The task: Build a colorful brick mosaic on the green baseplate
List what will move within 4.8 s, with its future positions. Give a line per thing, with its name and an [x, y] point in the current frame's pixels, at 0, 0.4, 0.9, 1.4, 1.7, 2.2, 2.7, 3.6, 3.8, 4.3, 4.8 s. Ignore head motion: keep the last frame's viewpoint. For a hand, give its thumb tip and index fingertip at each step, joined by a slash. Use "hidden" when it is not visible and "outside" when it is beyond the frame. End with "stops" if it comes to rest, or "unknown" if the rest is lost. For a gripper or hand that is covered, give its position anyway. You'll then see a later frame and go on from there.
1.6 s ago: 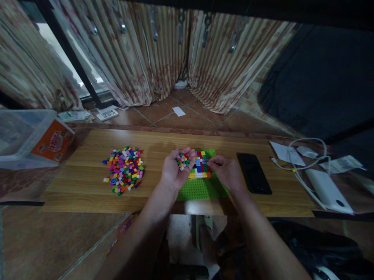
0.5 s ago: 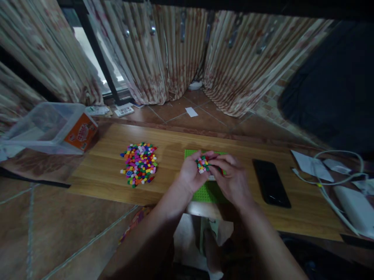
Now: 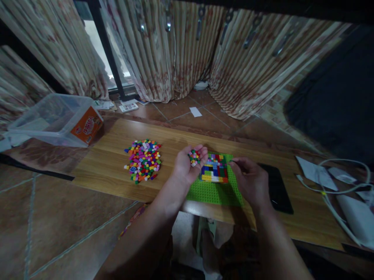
handful of small colorful bricks: [194, 158] [194, 157] [194, 158] [199, 159] [200, 159] [203, 161] [201, 160] [198, 159] stops
small dark green brick: [230, 163] [224, 166] [223, 165] [222, 165] hidden hidden hidden hidden hidden hidden hidden
small green brick: hidden hidden hidden hidden hidden hidden [216, 163] [220, 165] [219, 165] [226, 161] [221, 162]
left hand: [195, 148]/[200, 146] [193, 147]/[200, 145] [193, 146]/[199, 145] [197, 147]/[207, 147] [199, 147]/[209, 148] [203, 149]/[212, 150] [201, 149]/[209, 149] [197, 150]/[205, 149] stops
right hand: [232, 164]/[230, 163] [225, 167]/[224, 166] [222, 164]/[225, 164] [222, 164]/[225, 165] [221, 163]/[219, 163] [209, 168]/[207, 166] [218, 164]/[216, 163] [223, 167]/[218, 166] [223, 166]/[218, 166] [228, 162]/[226, 161] [223, 162]/[224, 159]

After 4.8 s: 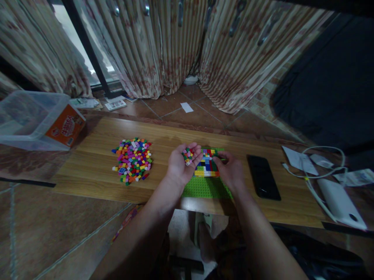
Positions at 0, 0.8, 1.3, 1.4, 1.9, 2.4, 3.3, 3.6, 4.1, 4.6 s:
handful of small colorful bricks: [188, 156] [196, 158] [198, 159] [196, 159] [187, 155] [186, 155] [189, 156] [194, 158] [197, 160] [186, 156]
small red brick: hidden hidden [204, 154] [210, 155] [220, 152] [210, 159] [211, 159] hidden hidden hidden
left hand: [187, 145]/[194, 145] [194, 145]/[206, 144] [198, 146]/[208, 145] [195, 147]/[205, 146] [186, 145]/[195, 144] [184, 144]/[193, 143] [188, 144]/[198, 143] [192, 144]/[205, 145] [196, 146]/[209, 148] [189, 149]/[193, 144]
right hand: [215, 157]/[216, 154] [213, 157]/[208, 152] [209, 158]/[207, 157] [212, 157]/[210, 156] [221, 155]/[217, 152] [211, 160]/[209, 159] [211, 159]/[213, 157] [215, 157]/[212, 153] [206, 161]/[200, 156] [216, 156]/[213, 156]

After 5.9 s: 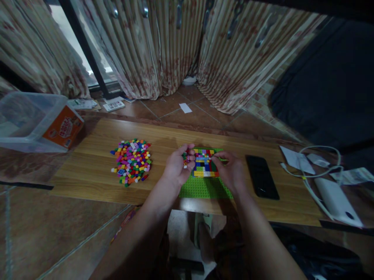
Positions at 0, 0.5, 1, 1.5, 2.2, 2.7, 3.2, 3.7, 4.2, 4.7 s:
handful of small colorful bricks: [185, 159] [185, 159] [190, 160] [201, 166] [197, 166] [197, 166] [198, 166] [188, 161] stops
left hand: [188, 147]/[192, 146] [188, 147]/[193, 147] [192, 147]/[199, 150] [206, 147]/[207, 160] [206, 153]/[206, 160] [206, 154]/[205, 159] [206, 153]/[208, 158] [195, 145]/[198, 149] stops
right hand: [214, 157]/[212, 159] [208, 159]/[210, 159] [211, 156]/[212, 158] [207, 158]/[201, 155] [211, 158]/[207, 160] [209, 158]/[204, 156] [208, 159]/[206, 157] [207, 161]/[206, 160] [208, 160]/[209, 159] unknown

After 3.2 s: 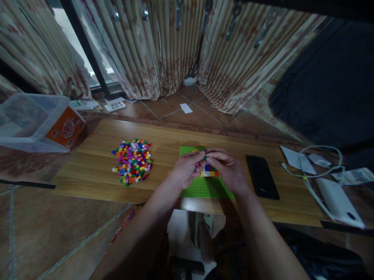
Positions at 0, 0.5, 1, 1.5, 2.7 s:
handful of small colorful bricks: [198, 166] [188, 161] [188, 160] [189, 161] hidden
left hand: [205, 152]/[207, 158] [195, 145]/[198, 149] [193, 145]/[197, 149] [194, 146]/[198, 150] [202, 150]/[203, 163]

